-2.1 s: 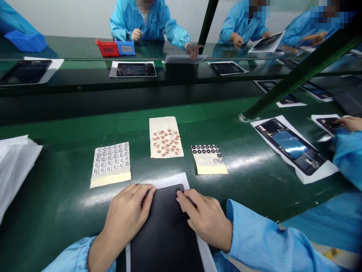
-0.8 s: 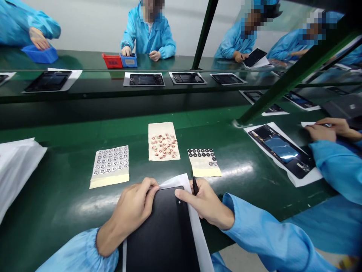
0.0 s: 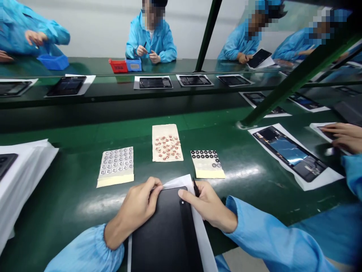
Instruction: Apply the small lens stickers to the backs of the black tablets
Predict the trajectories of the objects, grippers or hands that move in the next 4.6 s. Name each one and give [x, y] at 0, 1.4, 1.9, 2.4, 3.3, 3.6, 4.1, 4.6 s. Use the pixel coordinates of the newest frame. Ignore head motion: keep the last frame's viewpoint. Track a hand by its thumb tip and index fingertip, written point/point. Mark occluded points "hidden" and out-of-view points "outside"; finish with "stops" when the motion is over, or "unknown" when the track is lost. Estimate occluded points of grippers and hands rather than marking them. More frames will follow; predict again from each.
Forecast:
black tablet back cover: [164, 236] hidden hidden hidden hidden hidden outside outside
black tablet back cover: hidden hidden hidden hidden hidden hidden [197, 222] [186, 225]
black tablet back cover: [288, 153] [288, 153] [288, 153] [288, 153] [269, 165] hidden hidden hidden
white protective sheet: [181, 182] hidden hidden hidden hidden hidden [18, 166] [18, 166]
white protective sheet: hidden hidden hidden hidden hidden hidden [227, 201] [219, 217]
white protective sheet: [314, 184] [314, 184] [314, 184] [320, 171] [247, 201] [233, 212] [161, 207] hidden
black tweezers: [196, 188] [220, 186] [208, 156] hidden hidden hidden [242, 232] [195, 199]
right hand: [178, 190]/[183, 200] [220, 181]/[213, 176] [218, 156]/[212, 153] [311, 183]/[304, 182] [266, 189]/[268, 183] unknown

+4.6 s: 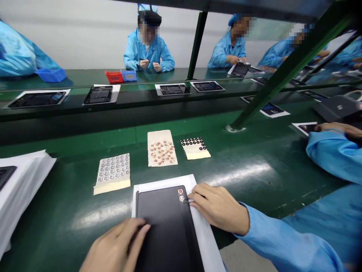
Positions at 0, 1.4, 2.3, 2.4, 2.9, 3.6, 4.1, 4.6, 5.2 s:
black tweezers: [189, 200] [186, 191] [200, 168] [199, 171] [210, 158] [195, 214] [184, 222] [116, 200] [126, 182]
sheet of black round lens stickers: [196, 148] [196, 148] [197, 147] [195, 149] [196, 156] [197, 161] stops
left hand: [143, 233]/[145, 224] [178, 192]/[182, 192] [180, 154]/[181, 160] [193, 154]/[194, 164] [198, 164]/[201, 158] [176, 185]/[170, 198] [137, 188]/[139, 190] [101, 185]/[93, 179] [106, 188]/[108, 179]
right hand: [192, 202]/[191, 200] [194, 200]/[188, 190] [205, 161]/[204, 162] [203, 164]/[201, 163] [202, 158]/[202, 161] [193, 201]/[188, 199] [189, 207]/[181, 201] [121, 191]/[122, 188] [122, 191]/[122, 192]

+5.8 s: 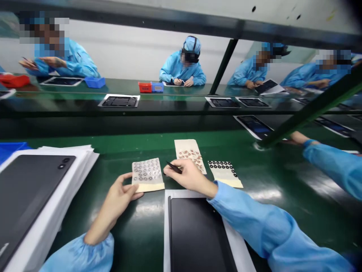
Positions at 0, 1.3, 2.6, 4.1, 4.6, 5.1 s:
black tablet back cover: [199, 238] [199, 238] [206, 231] [219, 231] [160, 204] [84, 171]
white protective sheet: [235, 242] [235, 242] [247, 224] [254, 233] [171, 203] [88, 173]
black tweezers: [174, 168] [223, 221] [232, 197] [233, 200] [231, 190] [221, 209]
left hand: [142, 182]/[133, 173] [194, 201]/[197, 194] [191, 208]/[185, 201] [192, 214]/[185, 200] unknown
right hand: [164, 168]/[166, 174] [220, 210]/[213, 200] [215, 197]/[216, 206] [218, 206]/[210, 201] [233, 193]/[232, 207] [229, 211]/[223, 207]

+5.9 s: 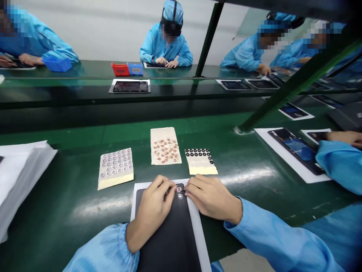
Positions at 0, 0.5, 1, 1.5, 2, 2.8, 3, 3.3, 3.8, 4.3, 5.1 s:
black tweezers: [184, 192] [184, 189] [186, 187] [201, 183] [212, 179] [221, 167] [222, 162] [211, 178] [185, 217] [126, 199] [112, 173]
sheet of grey lens stickers: [116, 168] [116, 168] [116, 168] [116, 168] [116, 168] [116, 168] [116, 168] [116, 168] [116, 168] [114, 170] [113, 183]
left hand: [174, 190]/[177, 191] [177, 191]/[180, 189] [176, 188]/[178, 188] [167, 162]/[172, 164] [206, 168]/[209, 164] [207, 173]/[209, 167] [207, 171]/[208, 166] [204, 175]/[205, 181] [154, 208]/[157, 207] [90, 181]/[91, 186] [108, 188]/[113, 178]
right hand: [187, 192]/[188, 192] [192, 193]/[188, 188] [191, 191]/[190, 185] [211, 176]/[207, 176] [210, 175]/[205, 174] [209, 167]/[208, 170] [215, 158]/[214, 164] [219, 170]/[217, 171] [187, 206]/[181, 198] [133, 187]/[130, 183] [105, 177]/[110, 180]

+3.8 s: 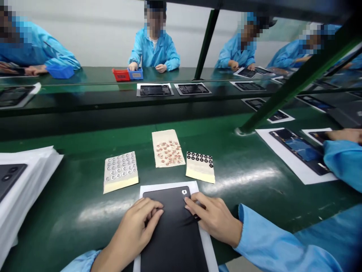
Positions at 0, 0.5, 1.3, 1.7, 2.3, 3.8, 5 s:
white protective sheet: [207, 246] [207, 246] [207, 246] [207, 246] [207, 246] [203, 225] [205, 236]
black tweezers: [191, 219] [133, 202] [118, 176] [187, 184] [196, 213] [213, 187] [201, 194]
sheet of grey lens stickers: [120, 172] [119, 173] [121, 185] [111, 172] stops
left hand: [161, 210]/[164, 209] [98, 184]/[98, 189] [116, 190]/[119, 181] [102, 185]/[78, 170] [159, 199]/[162, 192] [149, 190]/[150, 194] [149, 187]/[148, 189]
right hand: [193, 208]/[187, 200] [139, 189]/[136, 185] [112, 180]/[117, 183] [178, 185]/[177, 185] [200, 204]/[189, 194] [198, 182]/[194, 181] [183, 200]/[185, 198]

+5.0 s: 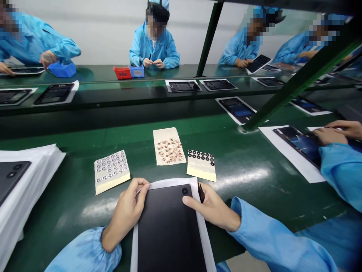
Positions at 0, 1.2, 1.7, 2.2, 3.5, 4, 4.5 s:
black tablet back cover: [170, 230] [156, 229] hidden hidden hidden hidden hidden
black tablet back cover: hidden hidden hidden [307, 137] [300, 154] [276, 184] [325, 181]
white protective sheet: [204, 234] [188, 214] hidden hidden hidden hidden hidden
white protective sheet: [288, 153] [288, 153] [288, 153] hidden [278, 149] [259, 212] hidden
white protective sheet: hidden hidden hidden [289, 143] [280, 153] [252, 184] [299, 184]
black tweezers: [201, 192] [203, 195] [242, 192] [295, 179] hidden hidden [361, 218]
left hand: [148, 185]/[148, 188] [88, 249]/[100, 241] unknown
right hand: [182, 198]/[184, 196] [187, 205]/[188, 203] [226, 191]/[219, 195] [301, 181]/[306, 178] [286, 176]/[290, 178] [260, 204]/[274, 192] [327, 206]/[321, 195]

